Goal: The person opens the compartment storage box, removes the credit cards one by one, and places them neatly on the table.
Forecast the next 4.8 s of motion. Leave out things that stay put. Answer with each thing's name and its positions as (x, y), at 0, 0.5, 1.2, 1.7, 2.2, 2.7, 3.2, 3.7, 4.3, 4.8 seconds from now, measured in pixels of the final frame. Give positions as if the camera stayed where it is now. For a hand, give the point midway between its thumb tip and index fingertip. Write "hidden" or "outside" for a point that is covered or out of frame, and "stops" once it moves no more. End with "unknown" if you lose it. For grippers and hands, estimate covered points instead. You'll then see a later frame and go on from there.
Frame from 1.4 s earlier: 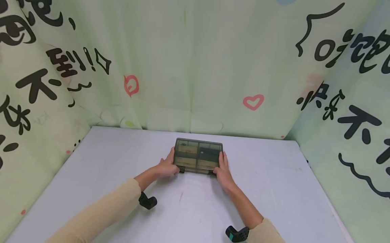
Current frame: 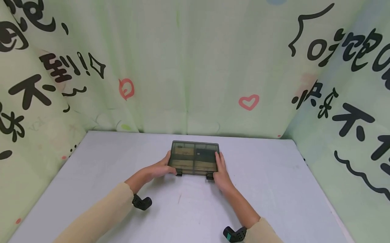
translucent gray compartment box with hinged lid: (194, 158) (195, 158) (195, 158) (195, 157) (195, 155) (196, 152) (196, 149) stops
right hand: (222, 162) (220, 161) (223, 158) (225, 151) (226, 141) (225, 138) (222, 140) (220, 143) (218, 150) (215, 150)

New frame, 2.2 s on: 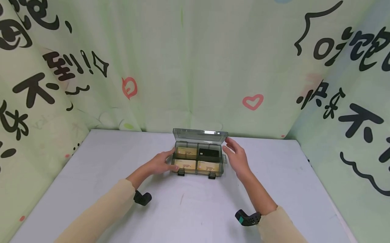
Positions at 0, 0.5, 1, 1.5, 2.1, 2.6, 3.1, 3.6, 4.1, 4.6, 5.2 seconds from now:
black credit card: (209, 153) (209, 153) (209, 153) (209, 153) (209, 153) (208, 153) (208, 153) (209, 151) (210, 152) (211, 148) (224, 142)
right hand: (229, 141) (228, 138) (225, 140) (223, 143) (221, 150) (218, 149) (216, 150) (219, 149) (221, 150) (224, 148) (234, 143)

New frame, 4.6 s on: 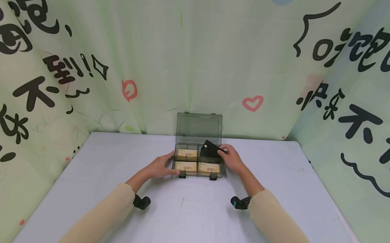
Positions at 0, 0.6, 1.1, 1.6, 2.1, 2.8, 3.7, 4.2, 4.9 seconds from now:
black credit card: (211, 150) (224, 144) (233, 148) (236, 152) (236, 158) stops
right hand: (224, 150) (234, 145) (243, 148) (246, 150) (246, 154) (246, 156) (236, 155) (230, 157) (222, 163)

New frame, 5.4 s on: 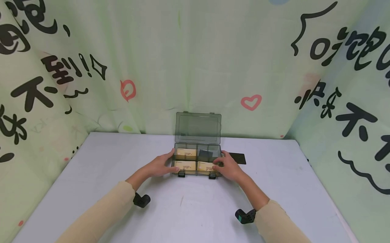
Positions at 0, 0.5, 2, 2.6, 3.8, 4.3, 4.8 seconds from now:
yellow credit card: (207, 167) (207, 167) (222, 154) (231, 159) (237, 171) (235, 171) (233, 171)
right hand: (218, 164) (219, 164) (234, 152) (243, 156) (249, 166) stops

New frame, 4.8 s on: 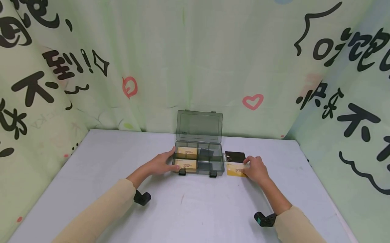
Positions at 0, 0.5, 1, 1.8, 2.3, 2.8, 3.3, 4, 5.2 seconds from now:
right hand: (247, 166) (246, 165) (240, 161) (226, 157) (216, 158) (207, 160) (202, 160) (198, 162) (195, 162)

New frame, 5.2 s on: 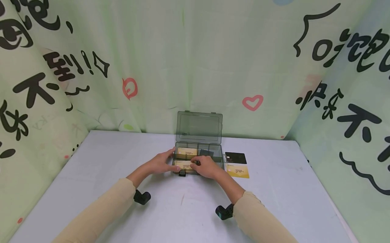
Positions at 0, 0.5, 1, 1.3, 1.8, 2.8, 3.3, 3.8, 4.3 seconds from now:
yellow credit card: (185, 165) (185, 165) (185, 164) (185, 165) (186, 164) (192, 160) (200, 155) (207, 154) (215, 153)
right hand: (196, 162) (195, 163) (196, 162) (195, 162) (197, 161) (204, 156) (212, 152) (219, 151) (227, 150)

